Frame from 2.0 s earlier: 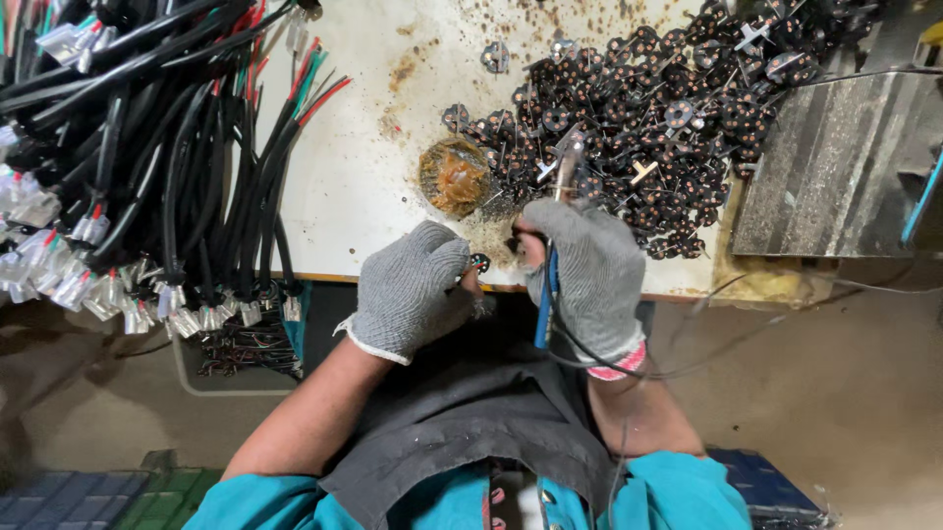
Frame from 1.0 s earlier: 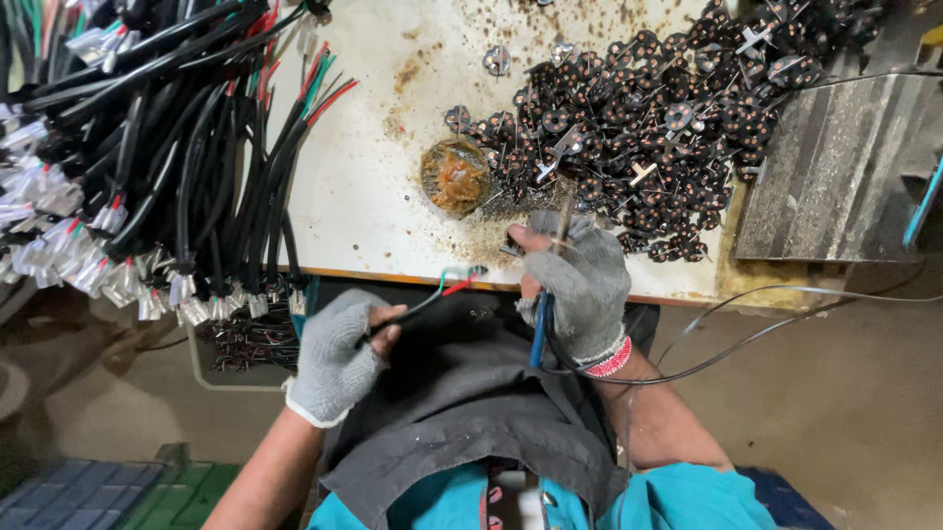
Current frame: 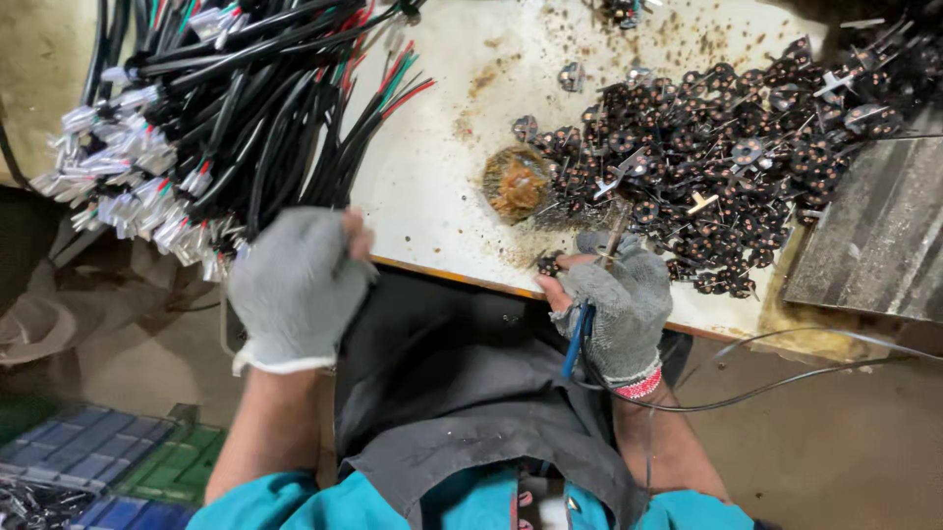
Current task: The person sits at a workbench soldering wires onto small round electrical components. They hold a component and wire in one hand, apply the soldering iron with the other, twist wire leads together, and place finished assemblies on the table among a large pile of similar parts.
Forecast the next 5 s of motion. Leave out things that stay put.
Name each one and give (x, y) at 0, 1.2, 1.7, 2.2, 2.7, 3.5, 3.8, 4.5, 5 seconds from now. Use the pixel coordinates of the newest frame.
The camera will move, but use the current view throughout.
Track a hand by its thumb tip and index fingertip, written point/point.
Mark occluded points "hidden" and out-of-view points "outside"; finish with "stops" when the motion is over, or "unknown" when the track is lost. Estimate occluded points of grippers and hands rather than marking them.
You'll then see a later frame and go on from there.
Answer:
blue-handled soldering iron: (592, 291) (592, 296) (661, 354) (614, 354) (622, 355) (620, 343) (624, 337) (619, 292) (601, 295)
pair of black cables with red and green leads: hidden (321, 250) (458, 333) (502, 324) (490, 320) (498, 325) (496, 322) (439, 218) (444, 220)
left hand: (371, 235)/(355, 232) (327, 271)/(299, 263) (456, 356)/(454, 328) (526, 340)/(513, 323) (514, 338)/(502, 332) (524, 349)/(522, 327) (531, 336)/(519, 322) (481, 217)/(464, 216) (486, 225)/(467, 227)
right hand: (543, 277)/(571, 283) (546, 279)/(568, 275) (574, 337)/(577, 325) (553, 332)/(546, 326) (549, 352)/(552, 333) (547, 337)/(557, 332) (553, 332)/(556, 323) (576, 265)/(585, 253) (555, 282)/(573, 276)

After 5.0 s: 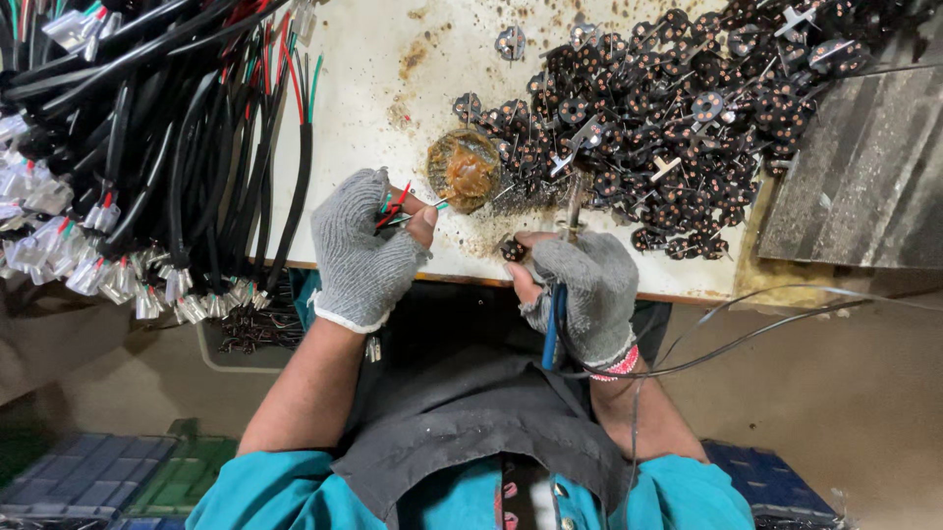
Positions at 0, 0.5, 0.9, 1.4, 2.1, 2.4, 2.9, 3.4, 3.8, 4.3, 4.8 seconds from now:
blue-handled soldering iron: (561, 277) (582, 311) (568, 332) (548, 338) (562, 340) (553, 345) (553, 342) (570, 298) (563, 277) (589, 289) (588, 290)
pair of black cables with red and green leads: (386, 219) (457, 271) (465, 275) (476, 275) (477, 273) (477, 275) (478, 275) (476, 271) (477, 274) (483, 288) (477, 287)
left hand: (433, 219)/(412, 224) (476, 286)/(467, 257) (478, 294)/(469, 260) (485, 287)/(467, 271) (489, 285)/(469, 268) (489, 290)/(469, 271) (489, 288)/(468, 271) (489, 290)/(470, 264) (492, 290)/(478, 265) (495, 304)/(488, 289) (495, 307)/(485, 293)
right hand: (514, 269)/(531, 261) (549, 331)/(558, 275) (539, 323)/(542, 305) (526, 316)/(530, 320) (540, 321)/(537, 313) (525, 321)/(544, 348) (532, 335)/(526, 315) (536, 290)/(553, 251) (519, 273)/(531, 250) (513, 302)/(531, 284) (510, 293)/(531, 292)

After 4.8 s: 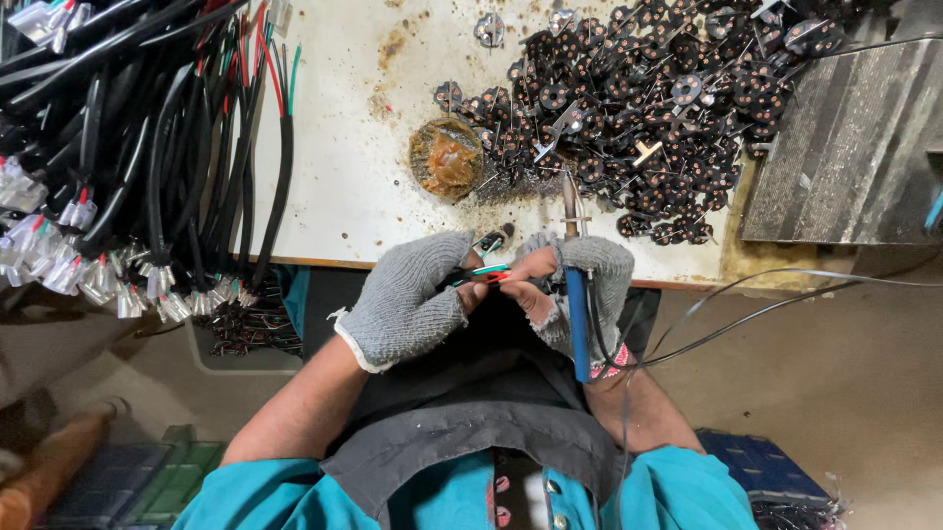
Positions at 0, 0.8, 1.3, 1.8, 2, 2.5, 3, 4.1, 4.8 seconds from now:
blue-handled soldering iron: (575, 275) (574, 295) (569, 266) (567, 268) (551, 285) (519, 272) (531, 271) (552, 330) (553, 333)
pair of black cables with red and green leads: (464, 275) (428, 297) (377, 204) (363, 253) (405, 291) (441, 267) (440, 262) (462, 254) (463, 255)
small round black component: (492, 240) (434, 187) (395, 152) (397, 199) (460, 272) (475, 254) (473, 247) (481, 248) (481, 247)
left hand: (482, 295)/(472, 281) (457, 263)/(440, 272) (413, 198)/(388, 199) (406, 249)/(385, 249) (433, 312)/(424, 304) (462, 276)/(453, 260) (465, 269)/(449, 247) (474, 270)/(461, 257) (478, 268)/(455, 262)
right hand: (498, 281)/(519, 279) (513, 287)/(518, 279) (514, 251)/(536, 247) (502, 261)/(522, 244) (486, 292)/(505, 262) (484, 263)/(484, 238) (479, 269)/(495, 245) (519, 317)/(524, 301) (528, 318)/(521, 303)

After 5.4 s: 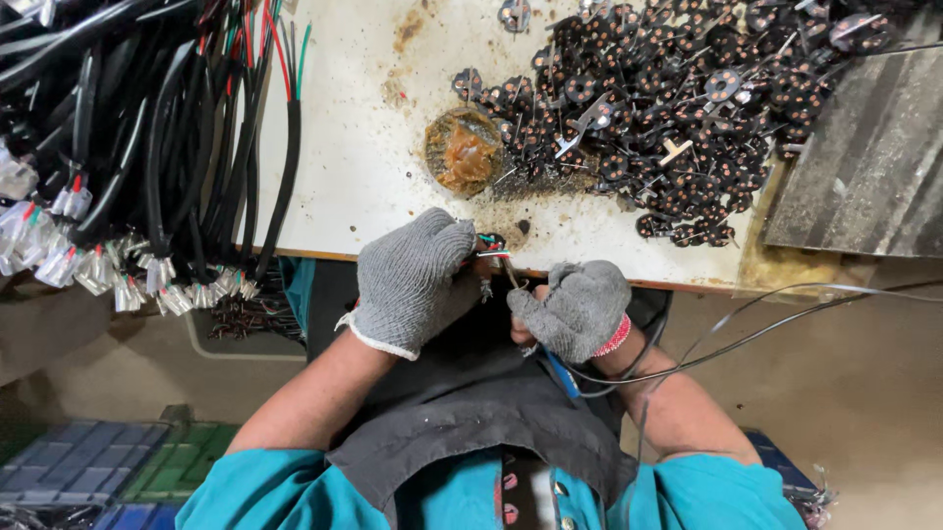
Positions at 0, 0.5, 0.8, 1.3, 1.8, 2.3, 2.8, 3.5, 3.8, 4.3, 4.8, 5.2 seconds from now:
blue-handled soldering iron: (538, 327) (636, 257) (611, 192) (573, 243) (564, 270) (550, 281) (586, 328) (599, 338) (591, 297) (586, 317) (570, 268) (569, 267)
pair of black cables with red and green leads: (473, 250) (469, 249) (473, 245) (470, 250) (469, 248) (448, 264) (472, 312) (458, 309) (454, 312) (453, 315) (392, 200) (387, 241)
small round black component: (491, 241) (490, 237) (491, 235) (489, 238) (489, 236) (495, 255) (456, 250) (441, 235) (434, 229) (427, 230) (349, 132) (362, 171)
small round black component: hidden hidden (581, 165) (548, 220) (545, 226) (546, 237) (546, 237) (546, 237) (546, 237) (546, 237) (538, 225) (527, 235)
left hand: (482, 264)/(466, 254) (489, 251)/(467, 247) (491, 252)/(468, 249) (488, 255)/(465, 250) (486, 254)/(468, 241) (482, 286)/(477, 257) (474, 335)/(484, 309) (481, 325)/(491, 302) (496, 321)/(487, 310) (485, 309)/(470, 308) (430, 205)/(409, 206) (423, 243)/(403, 238)
right hand: (510, 301)/(536, 328) (582, 253)/(607, 214) (578, 155)/(607, 143) (548, 227)/(559, 220) (538, 247)/(540, 237) (481, 289)/(500, 245) (505, 343)/(516, 300) (515, 334)/(524, 319) (505, 309)/(525, 304) (512, 305)/(513, 303) (544, 250)/(550, 228) (519, 249)/(535, 243)

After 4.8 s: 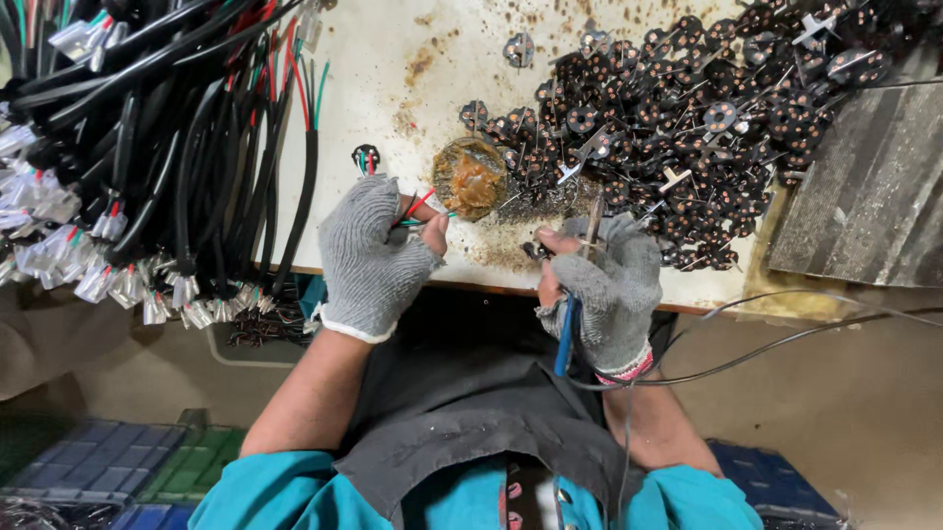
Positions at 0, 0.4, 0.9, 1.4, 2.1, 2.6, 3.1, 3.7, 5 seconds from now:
blue-handled soldering iron: (576, 287) (575, 286) (574, 323) (564, 346) (548, 338) (543, 339) (555, 344) (569, 343) (599, 326)
pair of black cables with red and green leads: (405, 219) (399, 259) (457, 278) (460, 281) (471, 279) (472, 279) (473, 280) (475, 280) (455, 312)
small round black component: (365, 156) (377, 192) (429, 205) (429, 207) (432, 208) (432, 207) (435, 208) (435, 206) (460, 249)
small round black component: (542, 247) (531, 257) (495, 273) (495, 272) (495, 275) (492, 272) (493, 274) (493, 272) (485, 278)
left hand: (441, 224)/(421, 226) (433, 261)/(415, 256) (486, 280)/(466, 277) (483, 281)/(468, 281) (485, 283)/(463, 280) (485, 285)/(462, 278) (487, 287)/(465, 278) (487, 281)/(465, 281) (492, 324)/(487, 311)
right hand: (551, 269)/(557, 248) (527, 268)/(542, 262) (539, 347)/(556, 285) (540, 329)/(535, 314) (525, 326)/(537, 338) (528, 337)/(520, 328) (527, 329)/(547, 349) (536, 329)/(542, 317) (514, 324)/(530, 310)

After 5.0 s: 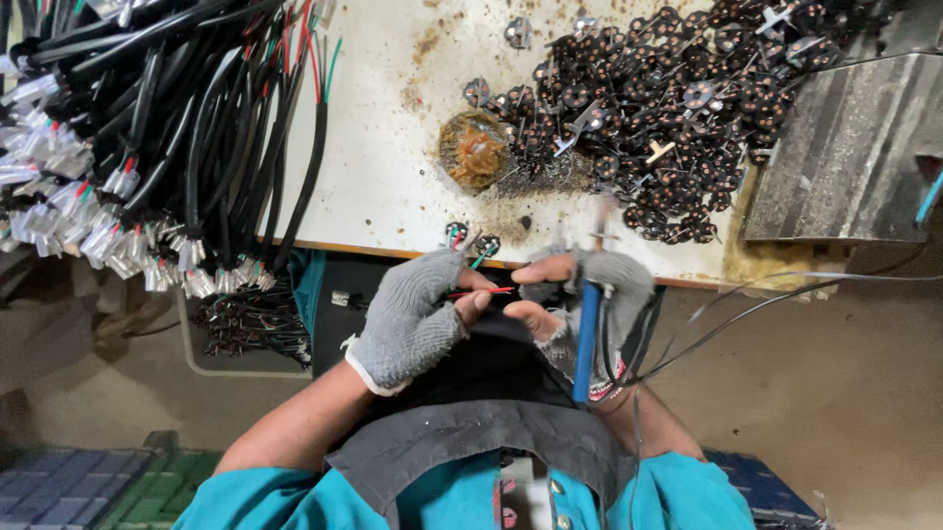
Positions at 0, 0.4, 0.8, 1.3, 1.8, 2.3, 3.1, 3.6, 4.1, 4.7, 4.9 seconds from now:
blue-handled soldering iron: (591, 297) (583, 296) (578, 295) (575, 304) (589, 263) (585, 261) (573, 286) (542, 275) (540, 274) (542, 274) (552, 305)
pair of black cables with red and green leads: (452, 291) (453, 294) (448, 294) (437, 295) (395, 206) (399, 204) (460, 295) (454, 256) (458, 256) (463, 249) (464, 248)
small round black component: (457, 231) (448, 227) (452, 229) (413, 213) (361, 139) (361, 139) (487, 254) (436, 193) stops
small round black component: (486, 246) (490, 249) (491, 248) (455, 234) (410, 152) (411, 151) (504, 269) (490, 248) stops
left hand: (488, 302)/(483, 291) (487, 300)/(483, 288) (492, 307)/(481, 295) (471, 278)/(451, 285) (442, 201)/(423, 204) (444, 196)/(425, 203) (491, 316)/(478, 314) (477, 261)/(462, 257) (476, 267)/(459, 260) (478, 257)/(464, 264) (483, 257)/(468, 260)
right hand: (510, 299)/(525, 286) (510, 290)/(519, 287) (508, 293)/(521, 287) (527, 288)/(520, 282) (530, 240)/(568, 236) (530, 238)/(549, 234) (500, 285)/(522, 261) (502, 253)/(496, 233) (492, 271)/(508, 259) (490, 273)/(505, 252) (501, 311)/(520, 252)

